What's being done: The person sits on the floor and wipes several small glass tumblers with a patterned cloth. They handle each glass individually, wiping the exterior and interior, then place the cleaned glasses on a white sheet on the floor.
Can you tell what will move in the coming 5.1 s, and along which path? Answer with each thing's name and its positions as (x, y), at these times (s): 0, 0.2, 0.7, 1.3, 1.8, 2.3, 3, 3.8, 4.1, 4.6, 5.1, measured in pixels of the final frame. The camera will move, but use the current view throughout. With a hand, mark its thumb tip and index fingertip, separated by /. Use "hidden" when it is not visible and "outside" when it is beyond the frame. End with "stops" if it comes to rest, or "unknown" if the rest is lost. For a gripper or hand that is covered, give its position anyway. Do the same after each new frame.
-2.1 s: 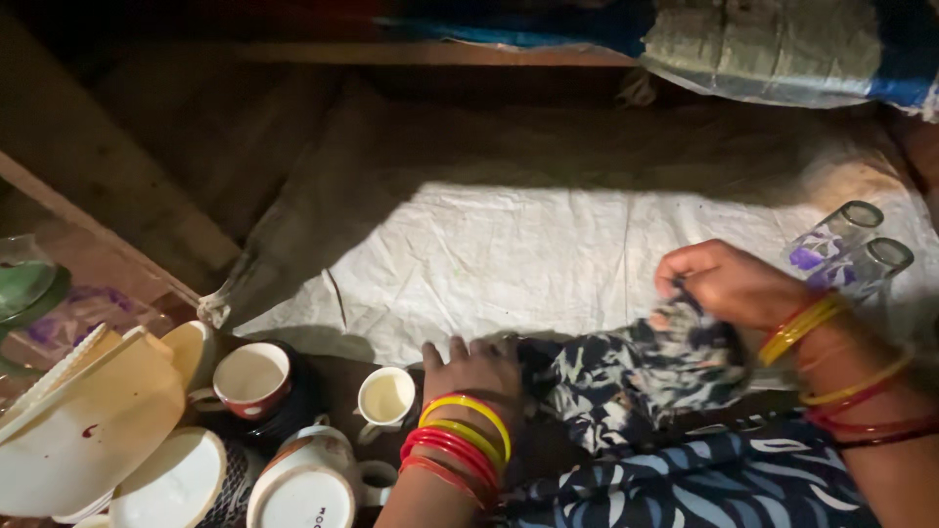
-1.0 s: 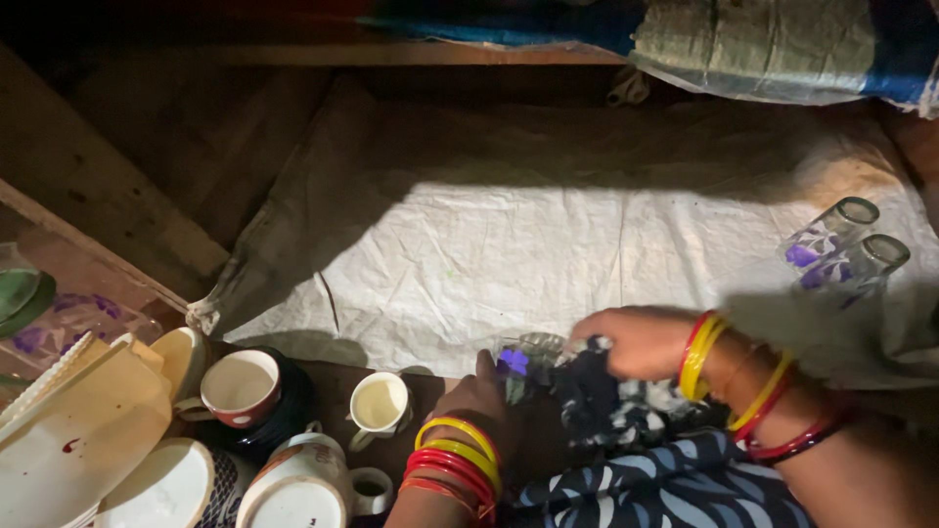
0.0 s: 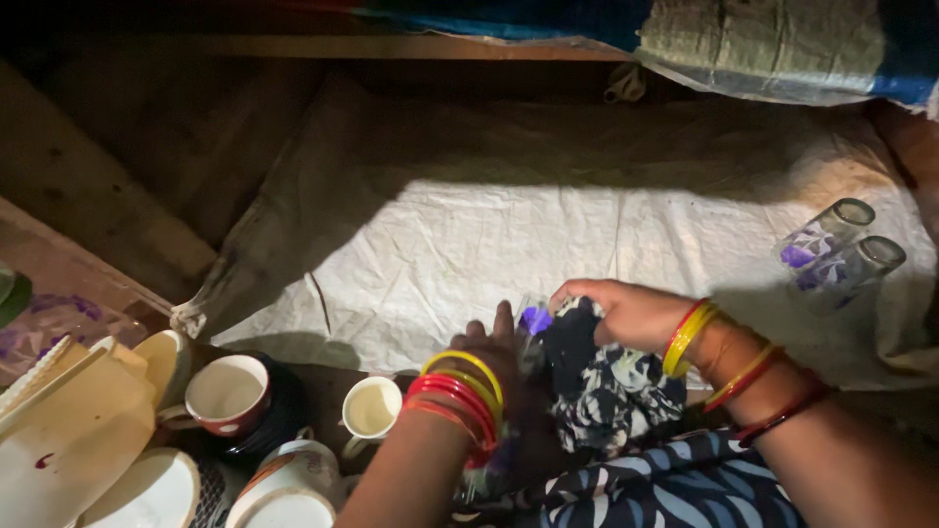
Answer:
black and white patterned cloth: (605, 381) (618, 357) (619, 370) (617, 356) (457, 366) (515, 383) (449, 363) (465, 380) (478, 390) (461, 379) (492, 389)
glass tumbler with purple flowers: (533, 326) (551, 295) (563, 316) (504, 358) (444, 382) (475, 397) (441, 404) (458, 417) (456, 432) (458, 414) (461, 423)
left hand: (517, 390)/(499, 309) (533, 366)/(511, 283) (548, 351)/(553, 299) (475, 333)/(465, 340) (425, 366)/(443, 356) (439, 368)/(464, 377) (423, 391)/(441, 375) (437, 399)/(456, 401) (434, 406)/(462, 403) (438, 403)/(461, 392) (437, 439)/(465, 404)
right hand: (595, 344)/(556, 313) (618, 312)/(573, 279) (607, 334)/(567, 291) (617, 294)/(586, 255) (485, 445)/(426, 318) (498, 443)/(453, 356) (451, 459)/(412, 339) (479, 469)/(439, 344) (458, 494)/(432, 345) (483, 470)/(433, 347) (480, 465)/(451, 382)

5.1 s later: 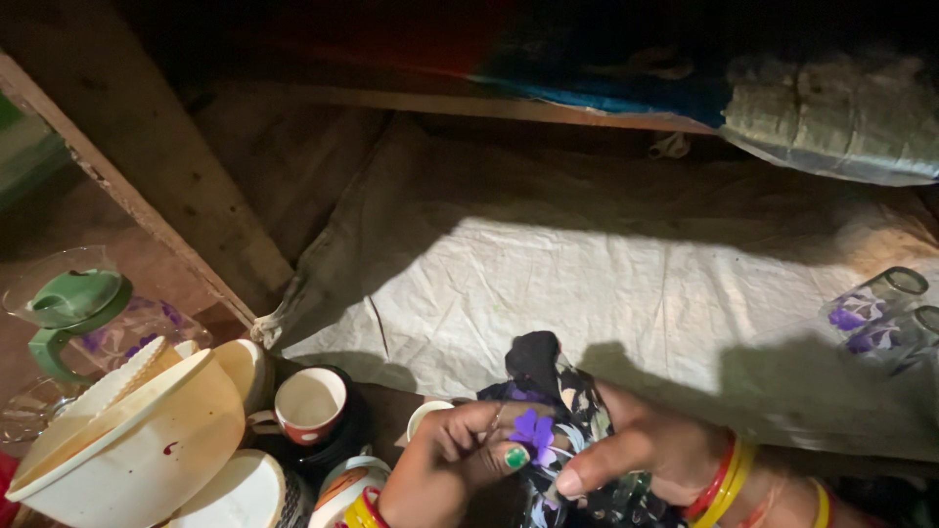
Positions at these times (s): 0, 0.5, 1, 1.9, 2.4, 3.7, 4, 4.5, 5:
black and white patterned cloth: (572, 411) (551, 412) (532, 411) (540, 417) (554, 412) (556, 409) (538, 423) (560, 416) (557, 421)
glass tumbler with purple flowers: (543, 440) (536, 456) (530, 446) (538, 460) (543, 451) (542, 461) (526, 456) (551, 450) (550, 464)
left hand: (521, 453)/(545, 423) (524, 439)/(537, 435) (517, 441)/(522, 451) (522, 442)/(537, 440) (534, 455)/(537, 453) (536, 497)/(555, 466) (532, 469)/(545, 446) (538, 485)/(555, 467) (540, 467)/(548, 453)
right hand: (571, 478)/(525, 402) (546, 501)/(509, 372) (543, 489)/(511, 365) (534, 501)/(503, 365) (554, 499)/(525, 378) (584, 504)/(543, 397) (544, 515)/(512, 369) (585, 512)/(528, 412) (553, 516)/(517, 370)

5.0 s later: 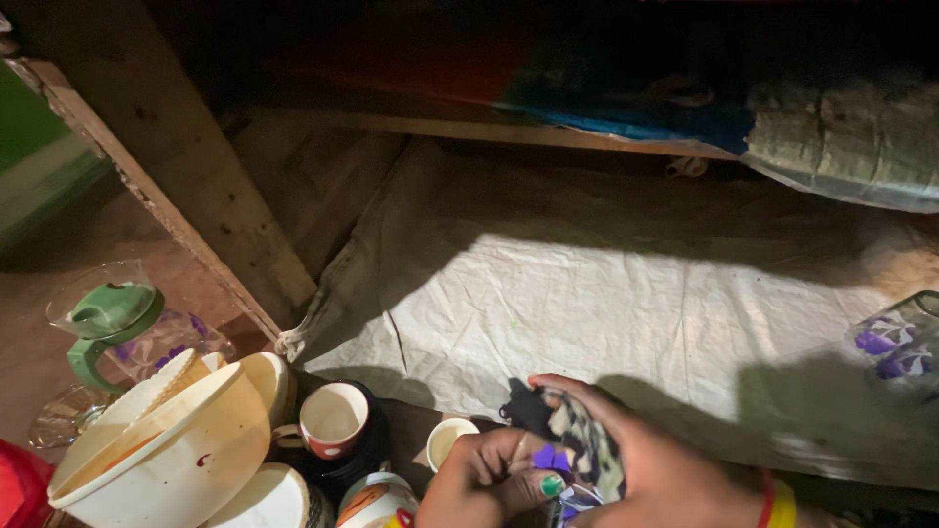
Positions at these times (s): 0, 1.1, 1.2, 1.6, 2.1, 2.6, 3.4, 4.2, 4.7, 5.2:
black and white patterned cloth: (572, 434) (584, 406) (577, 413) (587, 416) (596, 436) (635, 421) (622, 445) (619, 447) (601, 453) (604, 453)
glass tumbler with purple flowers: (565, 477) (535, 410) (526, 423) (547, 402) (547, 400) (520, 400) (584, 439) (579, 459) (560, 463) (556, 464)
left hand: (555, 480)/(563, 466) (521, 421)/(485, 364) (533, 421)/(489, 375) (592, 446)/(533, 352) (595, 454)/(532, 351) (526, 444)/(489, 345) (572, 482)/(542, 369) (526, 434)/(529, 386) (525, 493)/(519, 437) (520, 469)/(516, 432)
right hand: outside/(531, 383) (563, 473)/(553, 381) (552, 481)/(555, 370) (571, 499)/(549, 396) (571, 494)/(544, 418) (659, 406)/(629, 369) (589, 420)/(565, 390) (599, 405)/(567, 396) (563, 475)/(551, 421) (571, 455)/(551, 413)

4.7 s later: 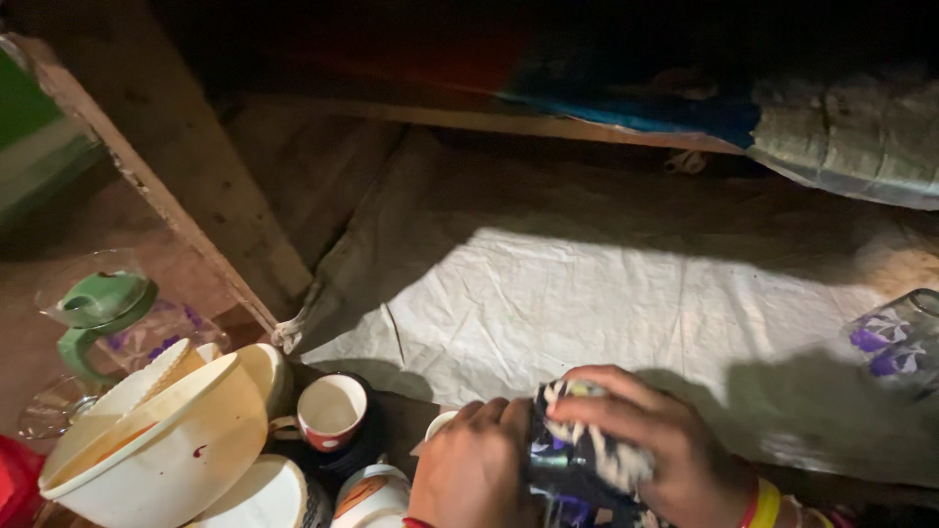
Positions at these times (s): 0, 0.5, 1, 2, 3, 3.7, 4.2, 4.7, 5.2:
black and white patterned cloth: (602, 447) (607, 448) (615, 442) (613, 454) (628, 453) (628, 457) (586, 463) (593, 490) (593, 490)
glass tumbler with purple flowers: (560, 458) (556, 459) (564, 439) (563, 447) (517, 427) (511, 419) (477, 375) (546, 371) (574, 337)
left hand: (524, 487)/(519, 431) (519, 463)/(516, 426) (519, 429)/(518, 392) (521, 449)/(520, 404) (506, 450)/(486, 388) (502, 433)/(480, 388) (540, 394)/(460, 323) (547, 389)/(521, 337) (572, 396)/(495, 311)
right hand: (563, 469)/(552, 416) (571, 449)/(552, 408) (574, 425)/(550, 396) (577, 437)/(559, 407) (616, 441)/(580, 408) (630, 444)/(594, 392) (591, 521)/(563, 386) (563, 461)/(558, 362) (603, 382)/(590, 323)

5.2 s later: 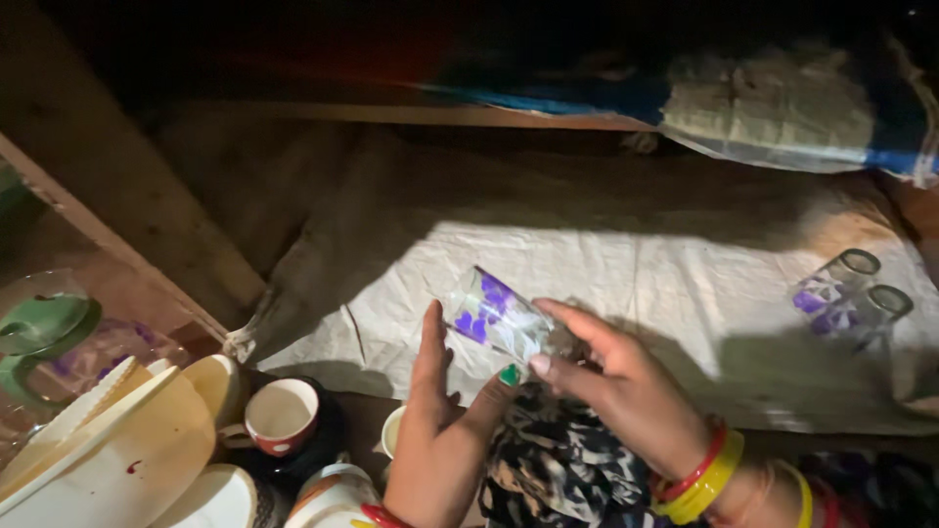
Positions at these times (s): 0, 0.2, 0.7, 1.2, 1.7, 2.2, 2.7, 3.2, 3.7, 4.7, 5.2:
glass tumbler with purple flowers: (511, 323) (541, 292) (642, 267) (745, 256) (845, 253) (904, 269) (868, 277) (875, 272) (842, 277) (834, 280) (834, 284)
left hand: (506, 379)/(433, 302) (527, 376)/(455, 288) (631, 353)/(574, 286) (750, 370)/(667, 293) (837, 399)/(768, 318) (869, 415)/(829, 341) (804, 413)/(764, 342) (813, 383)/(836, 276) (822, 328)/(843, 253) (742, 318)/(784, 249) (721, 343)/(747, 270)
right hand: (537, 364)/(528, 307) (570, 325)/(562, 278) (708, 249)/(687, 243) (798, 223)/(800, 223) (846, 226)/(877, 202) (901, 246)/outside (862, 251)/(934, 235) (866, 258)/(931, 245) (828, 262)/(884, 254) (817, 271)/(875, 248) (822, 285)/(871, 256)

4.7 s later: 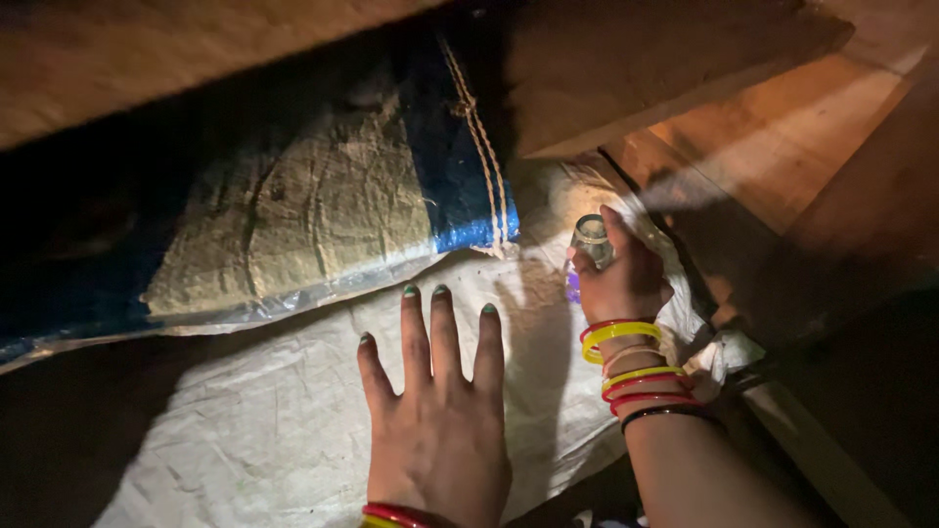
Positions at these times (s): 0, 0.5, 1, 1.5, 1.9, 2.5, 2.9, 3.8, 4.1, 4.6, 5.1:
left hand: (476, 405)/(482, 302) (467, 448)/(460, 341) (467, 499)/(422, 377) outside/(274, 461) outside outside outside outside outside outside outside
right hand: (570, 254)/(605, 209) (581, 264)/(604, 220) (567, 269)/(607, 210) (520, 282)/(562, 216) (455, 362)/(461, 292) outside outside outside outside outside outside

